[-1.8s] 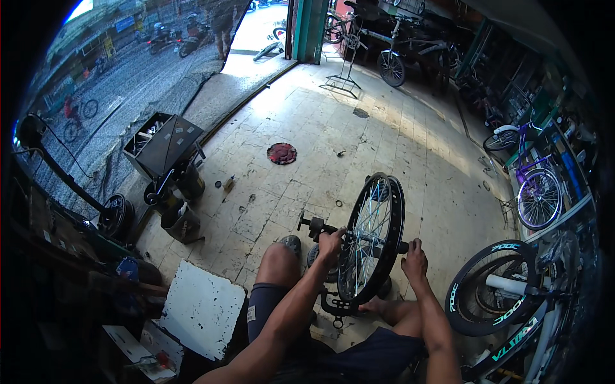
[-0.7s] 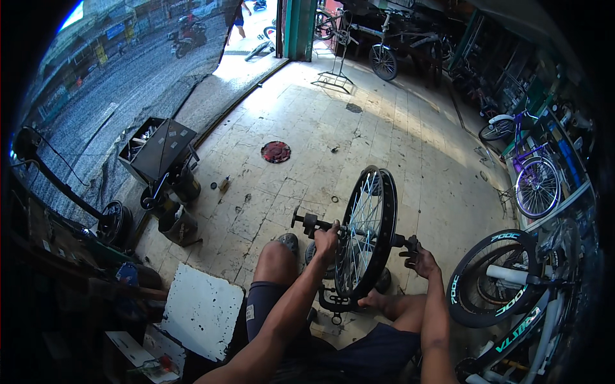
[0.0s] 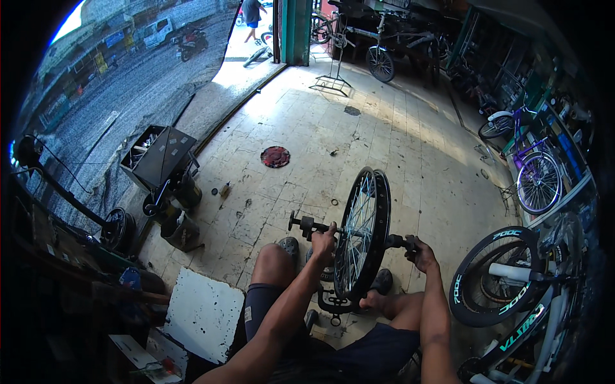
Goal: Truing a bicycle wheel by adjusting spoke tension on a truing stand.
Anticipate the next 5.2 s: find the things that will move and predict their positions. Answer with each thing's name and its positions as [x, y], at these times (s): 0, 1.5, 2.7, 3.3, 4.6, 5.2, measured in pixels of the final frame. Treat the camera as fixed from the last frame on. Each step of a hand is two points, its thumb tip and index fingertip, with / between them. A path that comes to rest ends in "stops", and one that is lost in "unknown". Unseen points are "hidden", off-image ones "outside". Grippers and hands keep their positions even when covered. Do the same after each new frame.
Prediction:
right hand: [418, 233]/[408, 242] [416, 236]/[408, 238] [414, 233]/[405, 241] [410, 231]/[403, 241] [404, 234]/[405, 233] [401, 233]/[401, 242]

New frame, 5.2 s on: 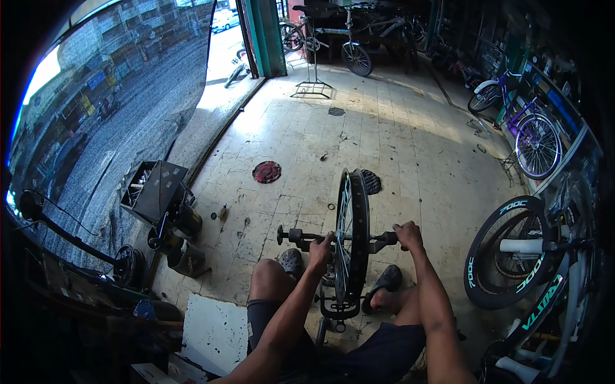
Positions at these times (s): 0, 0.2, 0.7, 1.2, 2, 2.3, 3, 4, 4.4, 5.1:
left hand: [330, 233]/[333, 242] [330, 232]/[334, 242] [329, 231]/[333, 241] [328, 230]/[334, 242] [326, 230]/[331, 239] [330, 233]/[332, 241] [328, 232]/[333, 242] [331, 234]/[338, 243] [330, 234]/[337, 244] [332, 235]/[335, 256]

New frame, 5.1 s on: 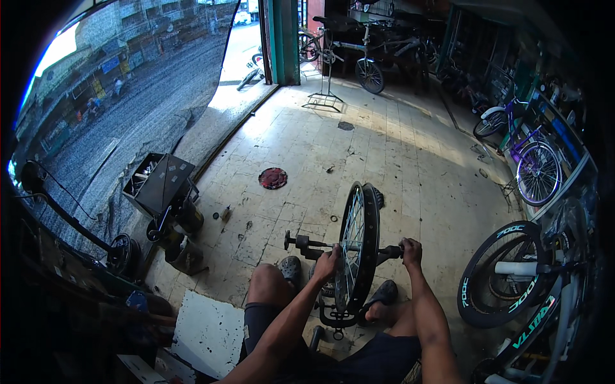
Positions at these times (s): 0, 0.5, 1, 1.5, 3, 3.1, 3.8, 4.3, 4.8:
left hand: [335, 246]/[336, 266] [336, 244]/[336, 262] [335, 248]/[335, 262] [307, 253]/[307, 258] [284, 249]/[286, 238] [286, 250]/[288, 236] [281, 239]/[283, 245] [280, 239]/[283, 244] [280, 234]/[284, 235]
right hand: [405, 240]/[400, 246] [403, 241]/[400, 248] [405, 240]/[402, 252] [405, 239]/[401, 245] [410, 249]/[406, 255] [411, 250]/[408, 253] [410, 255]/[404, 250] [412, 257]/[402, 255] [412, 250]/[404, 244]

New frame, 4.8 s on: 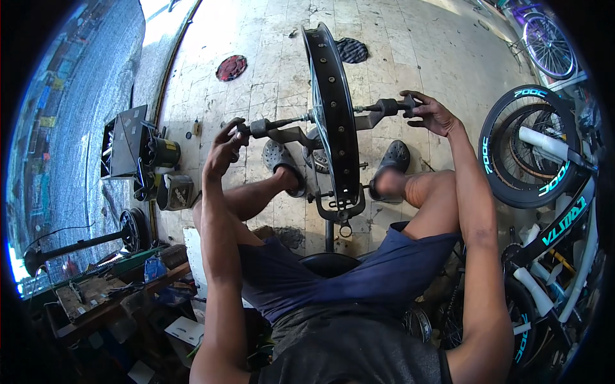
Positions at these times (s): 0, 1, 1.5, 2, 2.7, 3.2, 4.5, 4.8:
left hand: [236, 129]/[245, 127] [251, 146]/[251, 144] [281, 192]/[282, 193] [301, 190]/[305, 183] [308, 189]/[307, 192] [305, 183]/[307, 190] [297, 184]/[295, 190] [291, 197]/[299, 201]
right hand: [414, 104]/[401, 98] [374, 117]/[380, 103] [374, 139]/[355, 136] [398, 121]/[384, 113] [388, 125]/[373, 122] [366, 133]/[362, 138] [352, 151]/[355, 158] [353, 198]/[369, 206]

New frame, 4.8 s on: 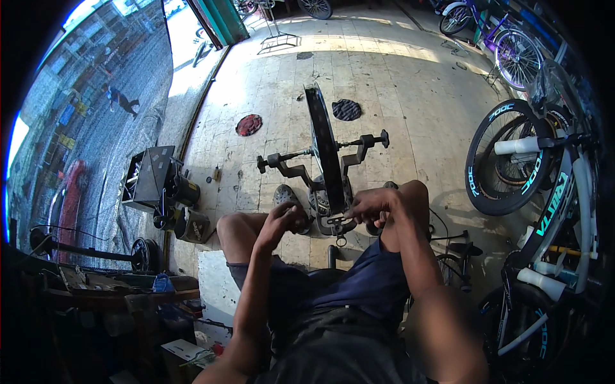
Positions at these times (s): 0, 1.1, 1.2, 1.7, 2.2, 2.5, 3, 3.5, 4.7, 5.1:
left hand: [297, 210]/[303, 215] [321, 185]/[311, 169] [331, 184]/[318, 167] [338, 189]/[320, 167] [337, 190]/[317, 168] [337, 192]/[318, 169] [336, 193]/[317, 169] [334, 186]/[327, 179] [324, 194]/[328, 205] [328, 206]/[333, 206]
right hand: [346, 213]/[361, 220] [347, 237]/[353, 238] [348, 234]/[355, 237] [351, 231]/[358, 234] [350, 231]/[353, 235] [350, 229]/[354, 235] [350, 231]/[354, 236] [348, 232]/[354, 235] [344, 231]/[349, 234] [351, 228]/[357, 231]

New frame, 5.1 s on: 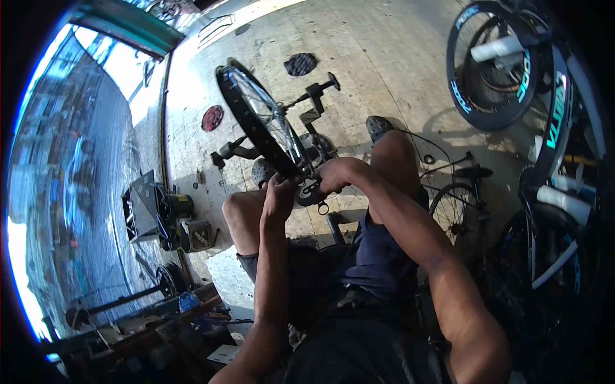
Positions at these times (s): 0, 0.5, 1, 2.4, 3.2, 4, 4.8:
black spoked bicycle wheel: [263, 122] [270, 120] [277, 116] [261, 121] [270, 117] [266, 122] [276, 115]
left hand: [294, 178]/[301, 174] [291, 161]/[297, 155] [298, 163]/[307, 160] [291, 158]/[274, 140] [310, 144]/[291, 146] [281, 149]/[272, 145] [293, 147]/[296, 151]
right hand: [328, 193]/[338, 193] [335, 184]/[338, 186] [340, 181]/[342, 183] [330, 186]/[340, 182] [333, 184]/[340, 179] [334, 176]/[339, 173] [343, 158]/[343, 155]

